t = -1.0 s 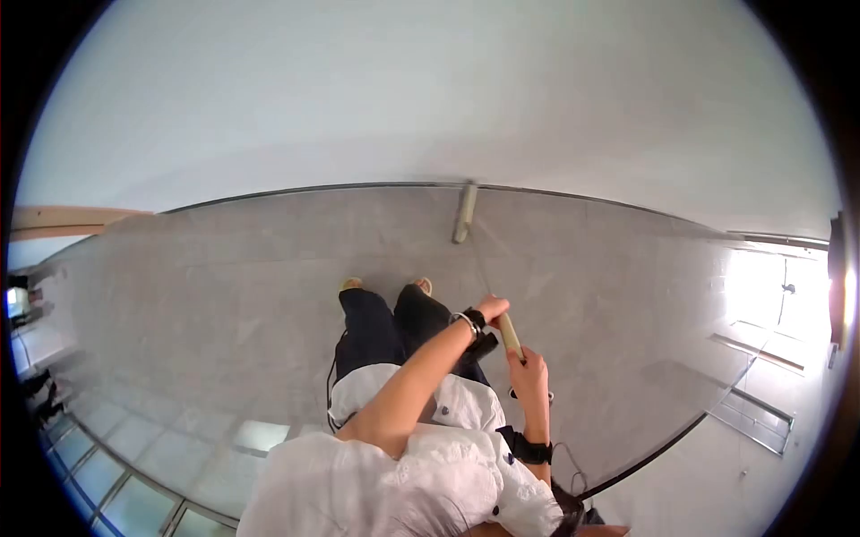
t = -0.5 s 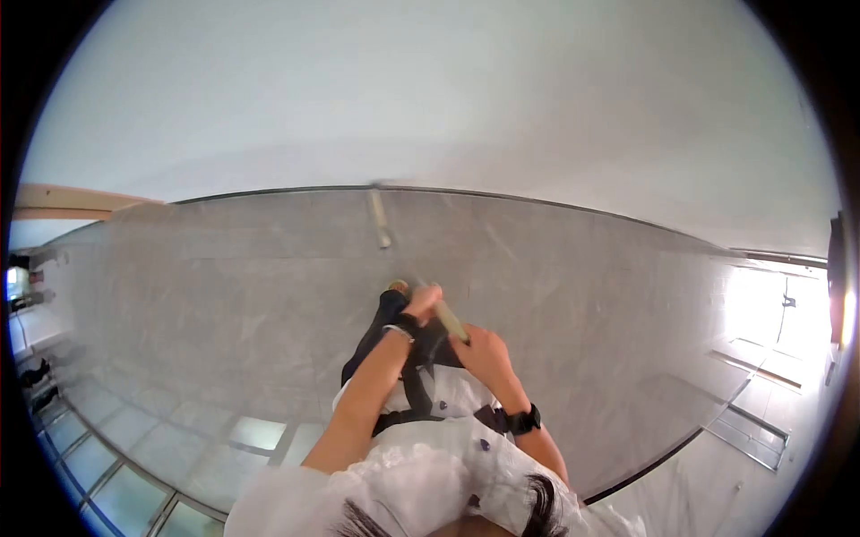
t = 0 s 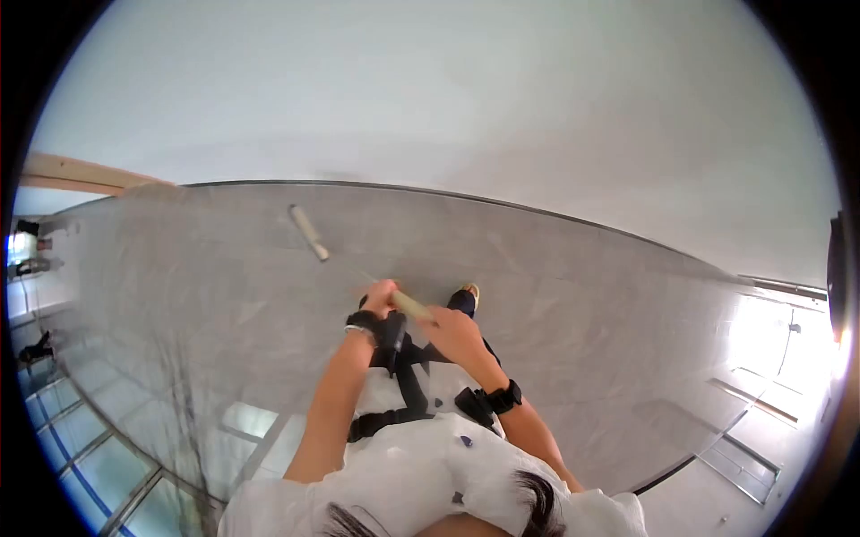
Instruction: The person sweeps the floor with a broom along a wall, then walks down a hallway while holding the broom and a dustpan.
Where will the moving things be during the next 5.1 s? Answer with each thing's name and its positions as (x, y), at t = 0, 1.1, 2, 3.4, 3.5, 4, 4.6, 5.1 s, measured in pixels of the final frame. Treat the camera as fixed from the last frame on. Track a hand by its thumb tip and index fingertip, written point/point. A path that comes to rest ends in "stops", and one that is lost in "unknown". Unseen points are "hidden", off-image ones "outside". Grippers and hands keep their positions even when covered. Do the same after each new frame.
cream long-handled broom: (360, 274) (337, 262) (469, 209) (407, 209) (371, 227) (375, 197) (430, 184) (352, 245)
left hand: (400, 294)/(396, 294) (365, 270)/(361, 277) (497, 251)/(495, 259) (444, 245)/(444, 257) (407, 245)/(410, 253) (407, 213)/(408, 219) (468, 231)/(466, 243) (405, 256)/(408, 264)
right hand: (426, 320)/(432, 320) (393, 299)/(402, 302) (472, 297)/(488, 299) (421, 287)/(437, 290) (402, 284)/(416, 285) (429, 215)/(436, 219) (424, 249)/(443, 243) (446, 293)/(455, 285)

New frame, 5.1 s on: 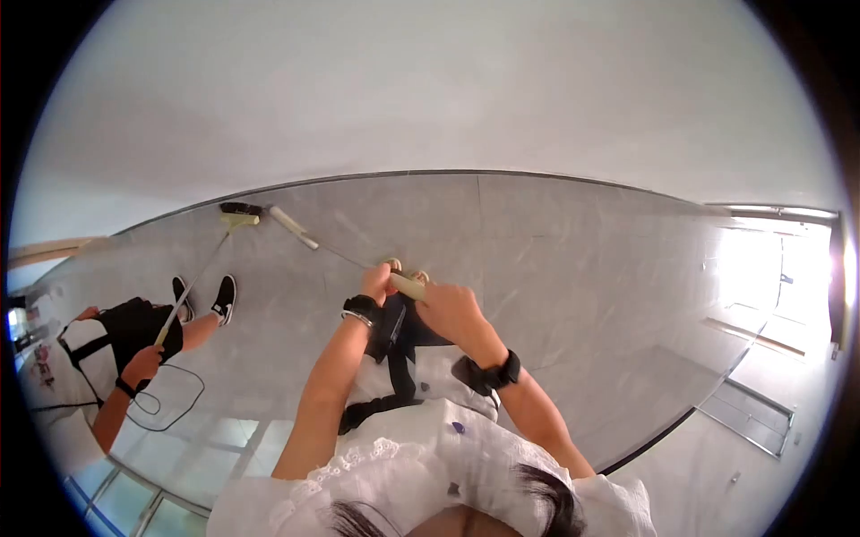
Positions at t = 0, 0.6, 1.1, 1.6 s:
cream long-handled broom: (352, 260) (363, 275) (428, 238) (305, 247)
left hand: (394, 267)/(396, 274) (407, 286)/(407, 291) (448, 271)/(449, 278) (351, 258)/(352, 264)
right hand: (422, 305)/(429, 298) (405, 323)/(419, 322) (421, 303)/(433, 306) (358, 281)/(371, 281)

